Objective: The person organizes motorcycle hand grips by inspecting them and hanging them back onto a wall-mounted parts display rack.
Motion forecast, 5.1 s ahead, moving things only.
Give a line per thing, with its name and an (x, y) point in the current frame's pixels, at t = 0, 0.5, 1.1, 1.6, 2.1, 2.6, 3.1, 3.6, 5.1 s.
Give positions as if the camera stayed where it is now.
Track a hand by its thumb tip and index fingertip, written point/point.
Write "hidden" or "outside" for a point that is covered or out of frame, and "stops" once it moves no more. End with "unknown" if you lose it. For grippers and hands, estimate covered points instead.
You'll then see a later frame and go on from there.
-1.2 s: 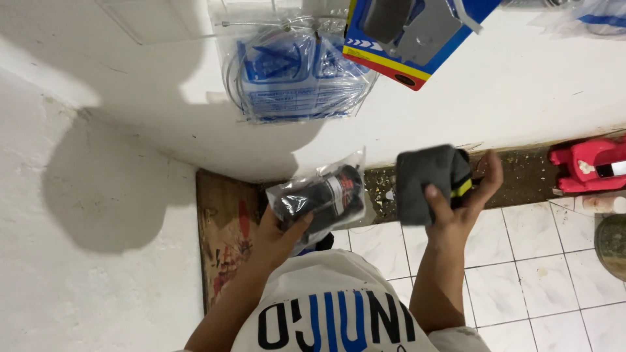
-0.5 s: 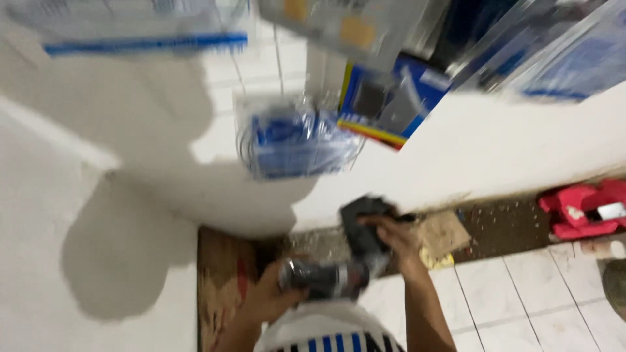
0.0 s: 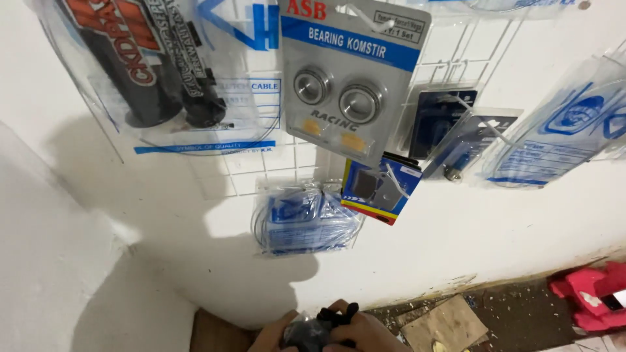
black hand grips in clear plastic bag: (306, 334) (304, 331) (324, 295) (325, 296) (321, 305) (313, 298) (269, 295) (167, 234) outside
dark gray cloth with yellow patch: (336, 321) (335, 316) (358, 304) (359, 305) (362, 319) (340, 323) (340, 302) (362, 263) (218, 120)
left hand: (297, 348)/(299, 317) (291, 340)/(291, 308) (348, 350)/(338, 309) (348, 351)/(340, 311) outside/(341, 321) (324, 340)/(322, 311) (229, 297)/(245, 297) (61, 191)/(92, 180) unknown
right hand: outside/(338, 351) (328, 344)/(327, 342) (344, 300)/(343, 306) (343, 302)/(341, 312) (345, 310)/(342, 314) (330, 307)/(328, 306) (344, 292)/(351, 255) (330, 256)/(305, 203) outside/(124, 27)

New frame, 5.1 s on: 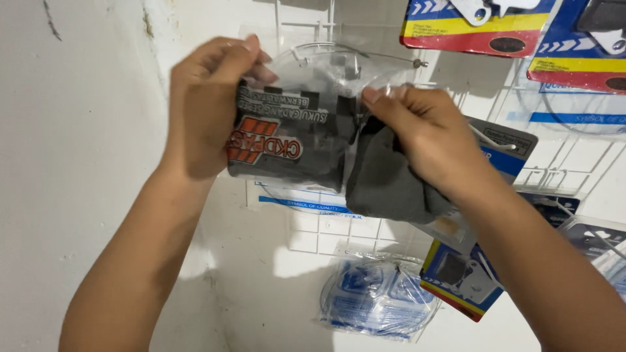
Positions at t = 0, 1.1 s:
black hand grips in clear plastic bag: (293, 135) (314, 118)
dark gray cloth with yellow patch: (391, 178) outside
left hand: (248, 45)/(264, 59) (362, 185)/(335, 134)
right hand: (372, 96)/(364, 124) outside

